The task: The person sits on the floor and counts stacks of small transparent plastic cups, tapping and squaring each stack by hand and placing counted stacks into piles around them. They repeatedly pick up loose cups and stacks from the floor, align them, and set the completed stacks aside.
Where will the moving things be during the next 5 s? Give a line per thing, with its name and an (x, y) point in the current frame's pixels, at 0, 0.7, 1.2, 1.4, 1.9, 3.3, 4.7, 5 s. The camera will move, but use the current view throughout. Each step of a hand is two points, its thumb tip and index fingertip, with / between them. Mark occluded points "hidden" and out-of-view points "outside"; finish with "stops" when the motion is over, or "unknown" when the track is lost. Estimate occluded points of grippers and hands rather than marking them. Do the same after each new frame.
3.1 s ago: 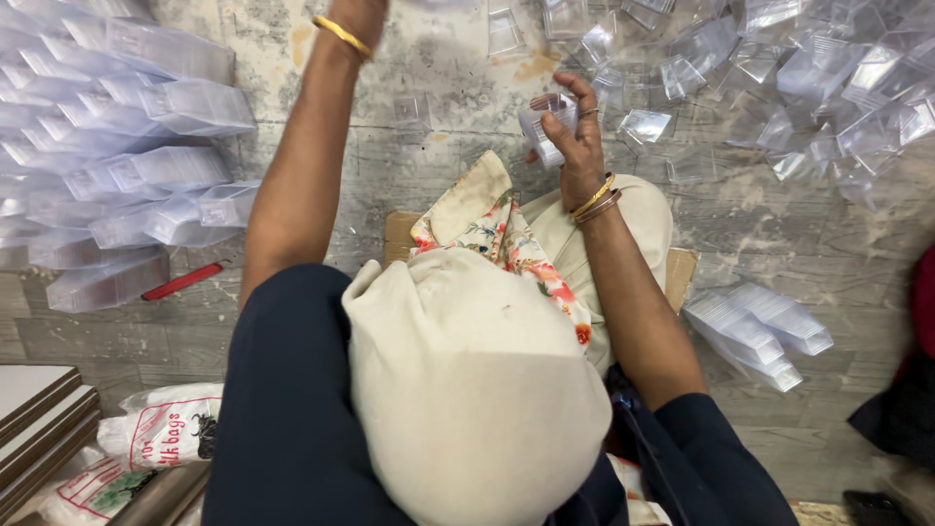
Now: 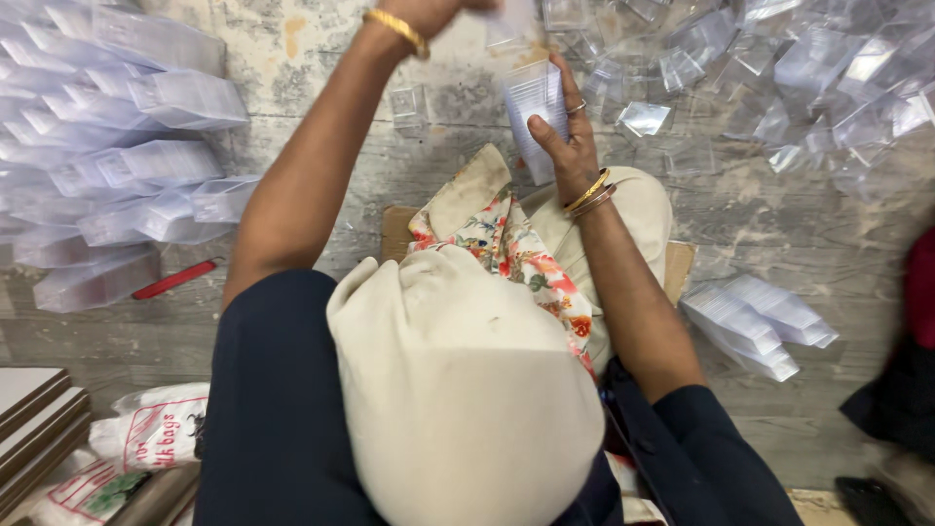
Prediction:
stack of clear plastic cups: (536, 117) (509, 137) (511, 139) (508, 132) (510, 135) (520, 126) (517, 133) (516, 124)
short stack of clear plastic cups: hidden hidden hidden hidden hidden (423, 26) (393, 33) (393, 33)
left hand: (493, 24)/outside (479, 101)/(489, 81) (474, 100)/(486, 87) (458, 84)/(463, 48) (482, 116)/(465, 103) (445, 36)/(433, 5) (501, 119)/(487, 113) (492, 102)/(477, 98)
right hand: (533, 126)/(558, 64) (510, 147)/(507, 84) (513, 148)/(509, 88) (514, 148)/(511, 86) (517, 136)/(513, 95) (521, 142)/(527, 74) (521, 130)/(529, 99) (526, 127)/(538, 99)

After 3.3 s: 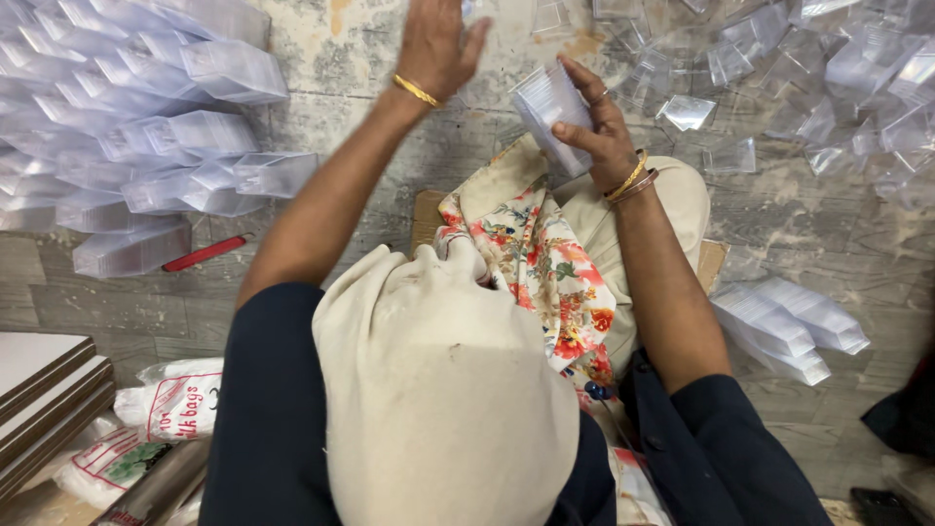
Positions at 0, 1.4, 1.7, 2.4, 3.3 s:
short stack of clear plastic cups: (467, 9) (447, 10) stops
left hand: (483, 23)/outside (537, 109)/(523, 101) (530, 90)/(514, 86) unknown
right hand: (555, 133)/(565, 64) (556, 120)/(566, 89) (561, 117)/(576, 90) (579, 123)/(585, 78) (559, 117)/(575, 89)

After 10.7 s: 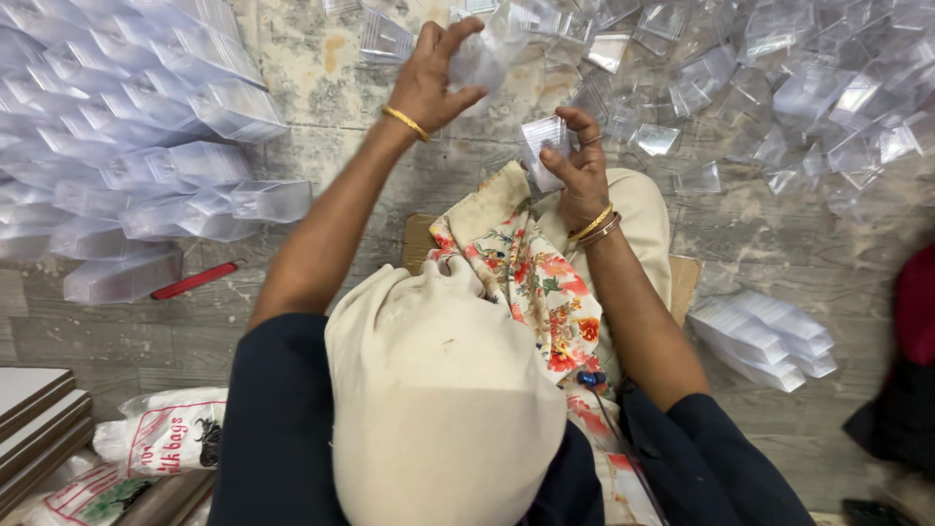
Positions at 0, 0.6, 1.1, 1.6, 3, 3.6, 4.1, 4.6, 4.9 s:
stack of clear plastic cups: (548, 152) (552, 154) (541, 167) (542, 166) (526, 159) (582, 167) stops
left hand: (479, 92)/(477, 32) (492, 60)/(490, 45) (514, 103)/(531, 99) unknown
right hand: (542, 154)/(566, 111) (552, 145)/(568, 102) (547, 158)/(557, 99) (541, 158)/(553, 104) (513, 171)/(544, 102) (608, 140)/(543, 140) (618, 146)/(571, 117) (620, 142)/(576, 111) (622, 142)/(578, 103)

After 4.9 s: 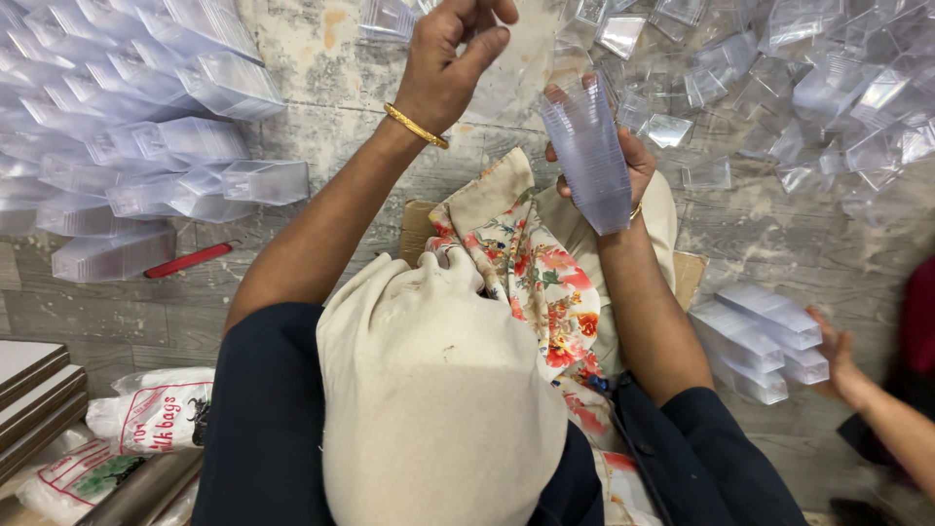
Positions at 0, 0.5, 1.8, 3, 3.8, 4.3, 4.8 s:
stack of clear plastic cups: (589, 155) (581, 158) (533, 161) (525, 164) (541, 188) stops
left hand: (507, 40)/(510, 28) (518, 103)/(526, 101) (509, 126)/(514, 114) (506, 154)/(516, 87) unknown
right hand: (631, 132)/(588, 89) (621, 136)/(584, 80) (535, 170)/(538, 111) (526, 171)/(541, 130) (539, 166)/(543, 131) (535, 185)/(532, 142) (538, 163)/(545, 145)

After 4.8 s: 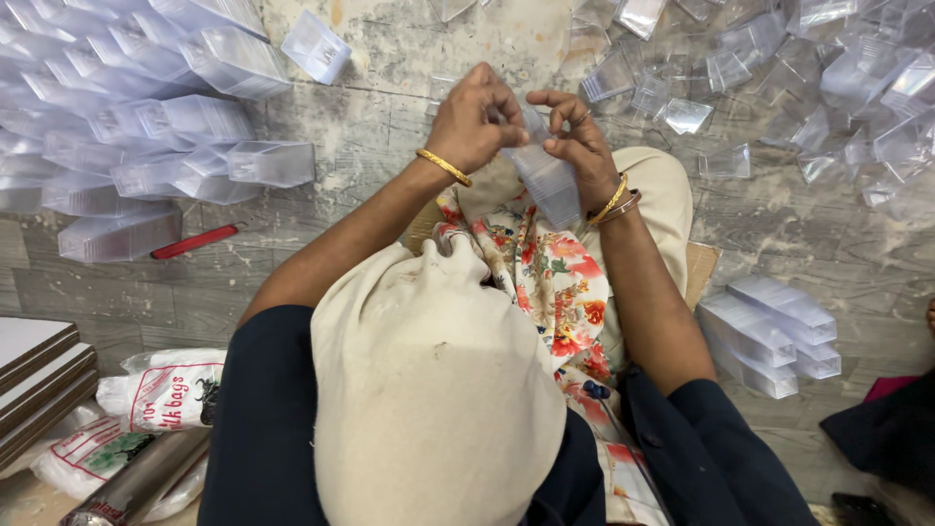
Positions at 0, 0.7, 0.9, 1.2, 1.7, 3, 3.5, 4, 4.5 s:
stack of clear plastic cups: (545, 175) (549, 198) (542, 205) (544, 205) (536, 196) (546, 202) (548, 201) stops
short stack of clear plastic cups: (316, 47) (316, 47) (316, 47) (316, 47) (316, 47) (316, 47) (308, 41) (344, 59) (312, 80)
left hand: (521, 140)/(511, 126) (449, 68)/outside (334, 52)/outside (420, 77)/(397, 39) (503, 167)/(505, 163) (298, 43)/(291, 11) (372, 81)/(381, 41) (383, 74)/(321, 32) (365, 91)/(322, 55)
right hand: (549, 148)/(557, 130) (536, 164)/(541, 142) (521, 184)/(523, 151) (530, 197)/(520, 148) (517, 195)/(521, 121) (522, 160)/(527, 152) (524, 160)/(531, 156) stops

